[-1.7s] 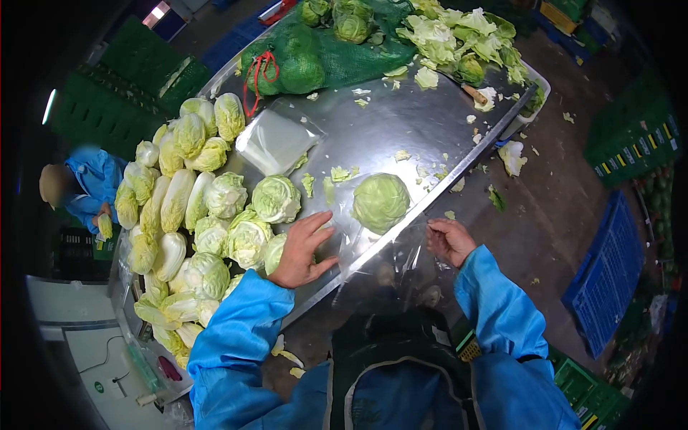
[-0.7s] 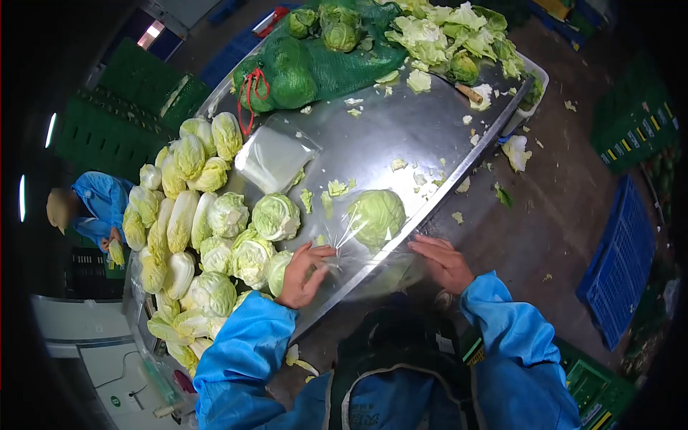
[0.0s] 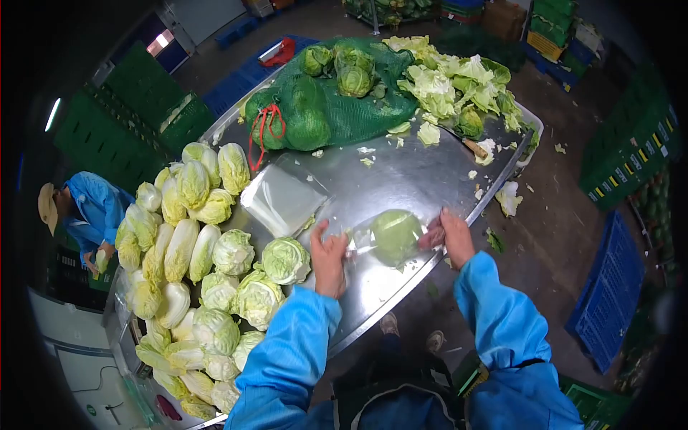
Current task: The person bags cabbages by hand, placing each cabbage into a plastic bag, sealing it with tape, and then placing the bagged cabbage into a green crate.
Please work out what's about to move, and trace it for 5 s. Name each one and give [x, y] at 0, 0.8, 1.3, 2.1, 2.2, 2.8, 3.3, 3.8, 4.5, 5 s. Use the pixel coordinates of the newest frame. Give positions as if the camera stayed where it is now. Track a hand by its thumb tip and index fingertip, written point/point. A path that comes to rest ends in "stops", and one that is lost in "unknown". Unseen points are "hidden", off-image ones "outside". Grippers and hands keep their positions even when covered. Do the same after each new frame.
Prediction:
round green cabbage: [394, 236] [393, 261] [389, 265] [368, 266] [380, 266] [430, 275] [600, 408] [568, 415] [568, 402] [567, 403]
clear plastic bag: [391, 240] [388, 264] [394, 263] [364, 263] [377, 266] [433, 278] [603, 409] [571, 415] [569, 400] [566, 402]
left hand: [341, 235]/[336, 229] [342, 270]/[345, 285] [400, 250]/[402, 240] [358, 256]/[368, 244] [366, 250]/[377, 242] [423, 257]/[435, 258] [618, 385]/[610, 386] [578, 408]/[573, 399] [571, 410]/[592, 398] [570, 386]/[570, 368]
right hand: [447, 206]/[431, 225] [427, 234]/[420, 260] [417, 245]/[406, 269] [367, 256]/[366, 242] [389, 245]/[388, 237] [461, 263]/[454, 246] [598, 412]/[595, 405] [568, 418]/[562, 411] [566, 411]/[557, 403] [551, 428]/[543, 421]

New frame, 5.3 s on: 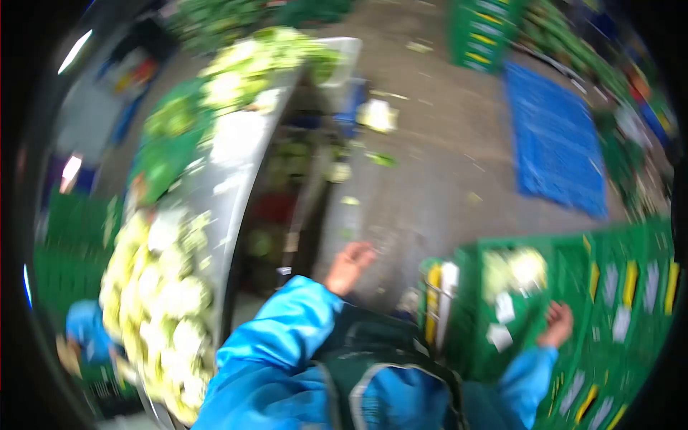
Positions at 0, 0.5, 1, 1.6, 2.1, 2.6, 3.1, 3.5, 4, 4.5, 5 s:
clear plastic bag: hidden hidden [164, 231] [126, 201] [136, 201] [170, 241] [174, 259] [169, 265] [167, 259] [181, 278] [196, 296]
left hand: [372, 254]/[372, 247] [185, 290]/[185, 286] [174, 308]/[176, 305] [128, 203]/[123, 202] [132, 221]/[134, 218] [166, 257]/[169, 260] [176, 278]/[179, 279] [171, 293]/[174, 289] [166, 282]/[166, 282] [183, 296]/[184, 293] [182, 311]/[184, 312]
right hand: [566, 307]/[561, 303] [225, 230]/[227, 229] [172, 229]/[173, 222] [128, 194]/[133, 196] [127, 202]/[132, 211] [161, 239]/[162, 242] [164, 256]/[168, 260] [149, 262]/[160, 272] [158, 275]/[159, 275] [172, 287]/[169, 283] [177, 283]/[178, 278]

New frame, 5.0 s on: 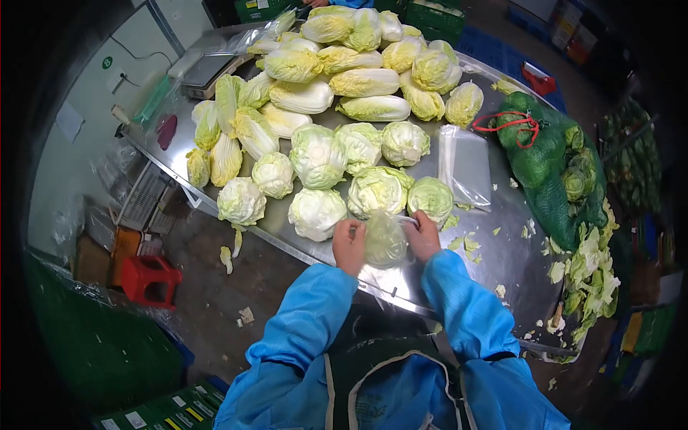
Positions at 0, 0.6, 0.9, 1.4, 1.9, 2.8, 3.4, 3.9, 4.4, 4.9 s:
round green cabbage: [383, 241] [382, 265] [430, 251] [526, 291] [526, 277] [454, 275] [478, 277] [436, 281] stops
clear plastic bag: [385, 263] [381, 278] [431, 269] [559, 332] [574, 286] [472, 299] [490, 301] [429, 332] [434, 333] [410, 335]
thin white tape backing strip: hidden hidden hidden hidden hidden hidden hidden [393, 363] [405, 343] [384, 361]
left hand: [362, 227]/[360, 225] [358, 232]/[359, 235] [384, 190]/[381, 199] [589, 224]/[572, 210] [589, 290]/[584, 236] [444, 308]/[441, 333] [472, 269]/[465, 270] [401, 316]/[397, 322] [408, 296]/[396, 297] [350, 315]/[346, 320]
right hand: [405, 222]/[411, 222] [408, 241]/[409, 243] [485, 252]/[490, 245] [634, 288]/[634, 284] [589, 309]/[598, 305] [487, 309]/[492, 307] [508, 334]/[502, 335] [444, 366]/[444, 376] [452, 369]/[456, 374] [438, 389]/[443, 389]

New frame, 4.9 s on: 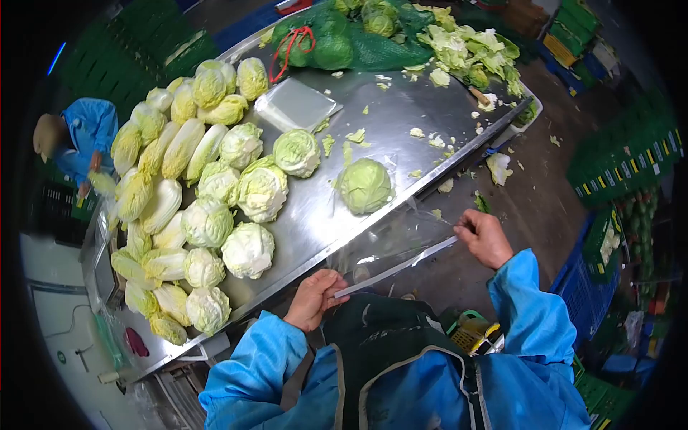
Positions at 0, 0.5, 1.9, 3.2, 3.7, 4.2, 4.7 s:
round green cabbage: [364, 186] [364, 186] [364, 186] [364, 186] [364, 186] [364, 186] [347, 183]
clear plastic bag: [383, 229] [370, 228] [377, 225] [379, 224] [374, 224] [365, 218] [343, 173]
thin white tape backing strip: [396, 268] [418, 253] [442, 253] hidden hidden hidden hidden
left hand: [333, 273]/[337, 279] [337, 268]/[343, 271] [312, 265]/[330, 272] [341, 257]/[334, 251] [330, 260]/[326, 258] [323, 257]/[320, 254] [287, 183]/[293, 189]
right hand: [459, 231]/[463, 226] [359, 308]/[351, 299] [499, 261]/[499, 260] [408, 191]/[414, 201] [424, 193]/[431, 203] [421, 219]/[410, 217] [393, 140]/[389, 158]

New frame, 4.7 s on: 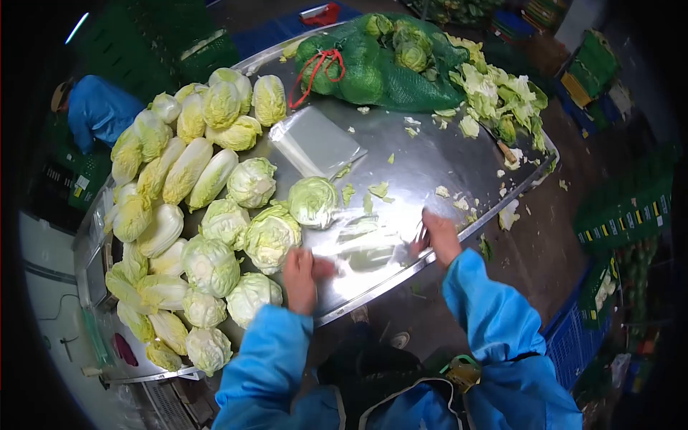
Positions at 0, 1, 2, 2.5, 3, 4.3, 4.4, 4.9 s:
round green cabbage: [365, 243] [373, 263] [410, 261] [550, 376] outside [540, 416] [540, 416] hidden
clear plastic bag: [368, 245] [380, 262] [409, 263] [551, 376] outside [540, 416] [540, 416] hidden
left hand: [306, 250]/[312, 256] [373, 255]/[372, 236] [392, 219]/[405, 218] [572, 347]/[570, 352] outside [549, 413]/[558, 405] [545, 393]/[552, 383] [341, 345]/[337, 331]
right hand: [425, 212]/[416, 229] [421, 250]/[412, 269] [449, 247]/[439, 234] [568, 397]/[568, 377] outside outside outside [429, 258]/[422, 260]

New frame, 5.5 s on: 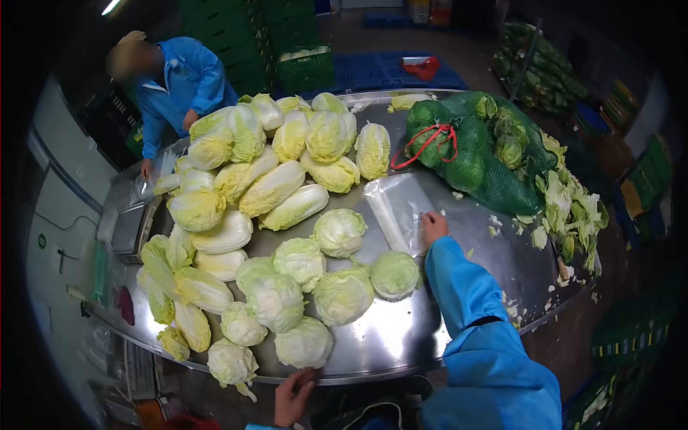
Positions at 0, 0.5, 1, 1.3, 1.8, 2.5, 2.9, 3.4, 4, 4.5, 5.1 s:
round green cabbage: [394, 274] [394, 274] [394, 274] [394, 274] [394, 274] [394, 274] [394, 274] [394, 274] [413, 303] [419, 313] [424, 312]
clear plastic bag: [401, 213] [461, 196] [553, 262] [472, 334] [441, 331] [466, 330] [465, 325] [449, 319] [435, 317] [436, 332] [437, 338]
left hand: [311, 385]/[307, 372] [458, 260]/[454, 235] [523, 245]/[530, 227] [455, 309]/[452, 308] [401, 309]/[400, 310] [421, 295]/[415, 293] [436, 304]/[428, 298] [398, 301]/[396, 304] [388, 311]/[386, 311] [401, 313]/[401, 314] [412, 321]/[412, 314]
right hand: [419, 219]/[424, 219] [483, 199]/[479, 199] [554, 240]/[547, 244] [468, 314]/[458, 304] [430, 298]/[424, 304] [434, 302]/[428, 301] [435, 291]/[439, 289] [452, 273]/[443, 266] [430, 270]/[432, 268] [446, 301]/[444, 302] [445, 266]/[441, 270]

